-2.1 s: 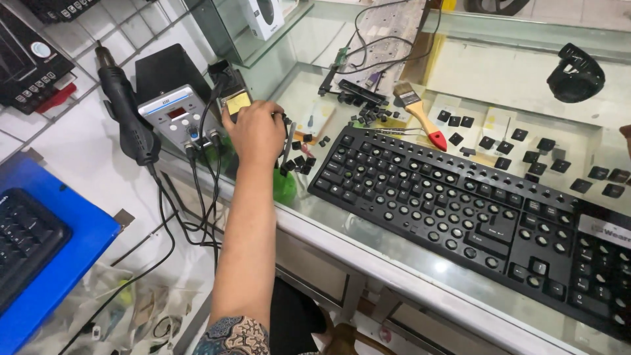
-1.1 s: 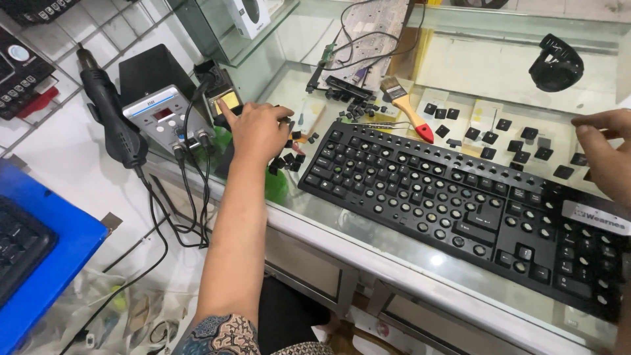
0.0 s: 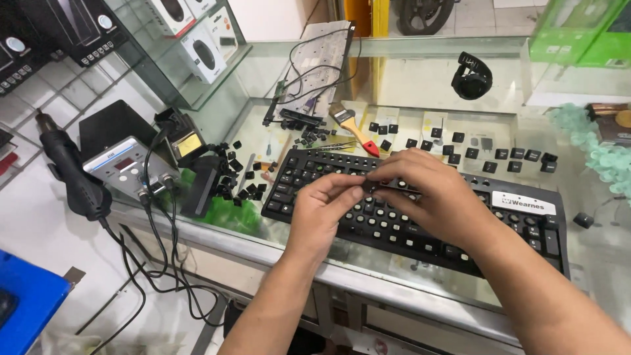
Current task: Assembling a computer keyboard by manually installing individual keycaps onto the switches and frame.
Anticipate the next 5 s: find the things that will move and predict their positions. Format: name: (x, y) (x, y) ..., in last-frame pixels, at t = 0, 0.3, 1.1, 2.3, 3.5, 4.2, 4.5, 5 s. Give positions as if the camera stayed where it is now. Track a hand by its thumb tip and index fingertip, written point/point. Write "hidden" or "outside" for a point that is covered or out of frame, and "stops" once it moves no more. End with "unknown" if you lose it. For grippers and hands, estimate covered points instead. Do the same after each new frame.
black keycap: (369, 185) (377, 193) (412, 165) (396, 182) (394, 188) stops
left hand: (362, 192)/(362, 179) (358, 187)/(362, 181) (311, 123)/(318, 120) (349, 189)/(363, 189) (355, 195)/(378, 192) stops
right hand: (375, 199)/(369, 177) (373, 202)/(379, 184) (418, 172)/(412, 159) (403, 192)/(398, 183) (399, 196)/(397, 185) (402, 197)/(402, 188) stops

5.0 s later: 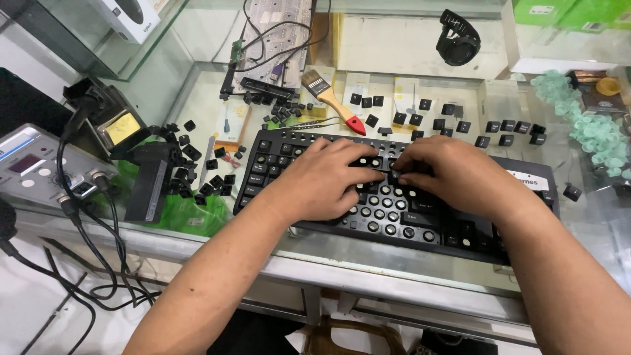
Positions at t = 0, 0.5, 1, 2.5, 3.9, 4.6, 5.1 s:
left hand: (350, 190)/(377, 180) (342, 177)/(371, 167) (343, 175)/(364, 166) (313, 137)/(329, 131) (307, 126)/(319, 127) (308, 143)/(320, 139) (311, 147)/(322, 144)
right hand: (405, 181)/(400, 171) (404, 181)/(398, 171) (405, 180)/(391, 171) (454, 140)/(466, 132) (466, 135)/(460, 130) (452, 144)/(446, 143) (446, 146)/(443, 142)

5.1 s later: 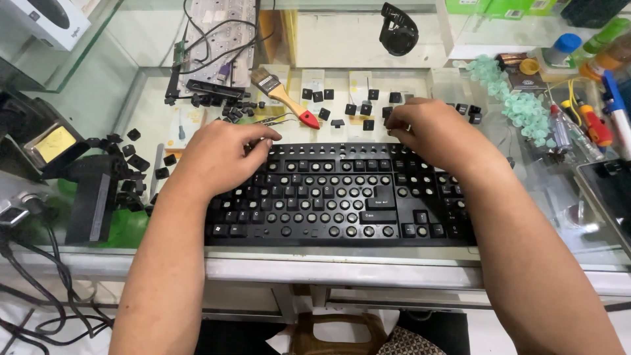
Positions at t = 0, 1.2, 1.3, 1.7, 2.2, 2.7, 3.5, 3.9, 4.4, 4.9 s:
black keycap: (350, 109) (350, 109) (350, 109) (352, 108) (350, 116) (362, 117) (352, 108) stops
black keycap: hidden hidden hidden hidden hidden hidden hidden hidden (288, 157) (315, 163)
left hand: (262, 145)/(275, 142) (336, 125)/(345, 131) (334, 123)/(345, 133) (339, 122)/(342, 133) (353, 130)/(353, 127) (366, 124)/(357, 121) (116, 125)/(128, 116) (138, 129)/(148, 127) (282, 166)/(282, 150) (313, 164)/(305, 156)
right hand: (395, 133)/(392, 130) (396, 133)/(393, 133) (396, 131)/(389, 129) (396, 129)/(388, 121) (397, 127)/(391, 122) (361, 132)/(362, 117) (357, 131)/(353, 127) (358, 132)/(355, 119) (312, 192)/(306, 164) (322, 171)/(319, 157)

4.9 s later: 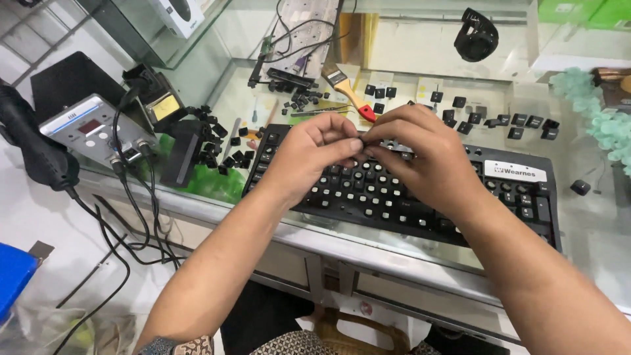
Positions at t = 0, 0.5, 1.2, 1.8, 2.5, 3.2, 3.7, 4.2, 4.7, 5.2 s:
black keycap: (362, 144) (377, 133) (465, 77) (518, 203) (513, 206) (512, 205) (507, 208) hidden hidden hidden
left hand: (361, 145)/(354, 137) (366, 135)/(372, 134) (304, 106)/(307, 106) (316, 118)/(321, 117) (317, 123)/(323, 123) (317, 123)/(322, 122) (319, 124)/(325, 123) (218, 75)/(237, 84) (260, 87)/(273, 78) (283, 86)/(287, 77)
right hand: (367, 151)/(367, 138) (398, 137)/(381, 134) (474, 83)/(465, 74) (520, 219)/(524, 211) (513, 219)/(512, 210) (513, 217)/(512, 211) (522, 221)/(508, 210) (537, 122)/(529, 112) (480, 117)/(480, 101) (477, 115)/(475, 100)

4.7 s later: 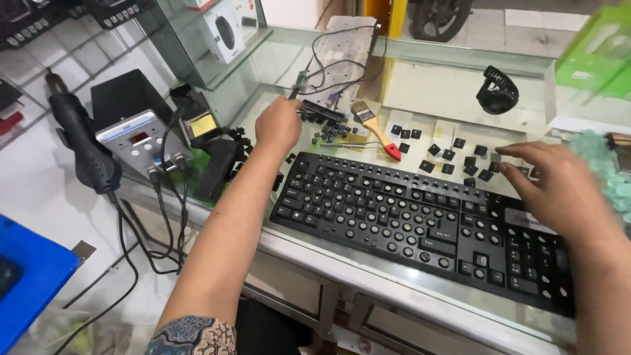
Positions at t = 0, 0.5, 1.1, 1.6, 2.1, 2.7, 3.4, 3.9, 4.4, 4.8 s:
black keycap: hidden (316, 113) (406, 176) (474, 174) (380, 161) (356, 187) (365, 190) (365, 189) hidden hidden
black keycap: hidden hidden hidden hidden hidden hidden hidden hidden (310, 119) (350, 137)
left hand: (291, 117)/(303, 110) (314, 119)/(319, 112) (402, 187)/(417, 170) (474, 180)/(488, 167) (378, 166)/(378, 163) (355, 192)/(356, 188) (361, 198)/(362, 194) (359, 197)/(363, 195) (310, 126)/(314, 116) (346, 134)/(347, 131)
right hand: (501, 169)/(500, 154) (499, 168)/(496, 152) (460, 190)/(451, 172) (479, 179)/(489, 149) (452, 203)/(445, 178) (445, 207)/(438, 182) (444, 207)/(437, 180) (443, 210)/(438, 182) (451, 207)/(446, 180) (446, 202)/(437, 185)

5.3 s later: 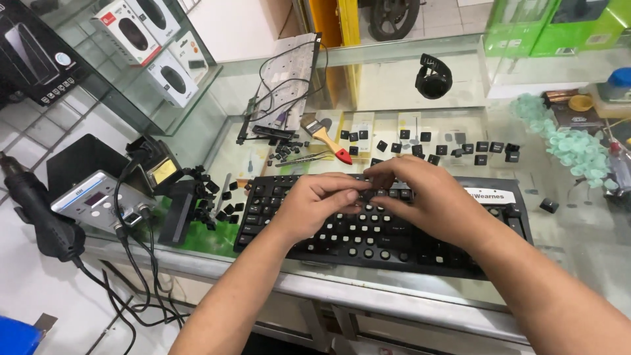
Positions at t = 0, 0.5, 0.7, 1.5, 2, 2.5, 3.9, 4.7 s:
black keycap: (365, 193) (371, 182) (376, 177) (353, 190) (353, 190) (353, 192) hidden hidden
black keycap: hidden hidden hidden hidden hidden hidden (372, 165) (405, 163)
left hand: (358, 192)/(368, 181) (362, 174)/(368, 166) (368, 185)/(375, 174) (345, 190)/(349, 187) (346, 192)/(350, 193) (345, 199)/(352, 197) (360, 170)/(371, 151) (371, 191)/(377, 167)
right hand: (376, 203)/(368, 174) (380, 187)/(373, 176) (385, 180)/(380, 169) (391, 189)/(385, 179) (393, 191)/(386, 181) (396, 190)/(388, 183) (381, 182)/(375, 161) (414, 177)/(399, 154)

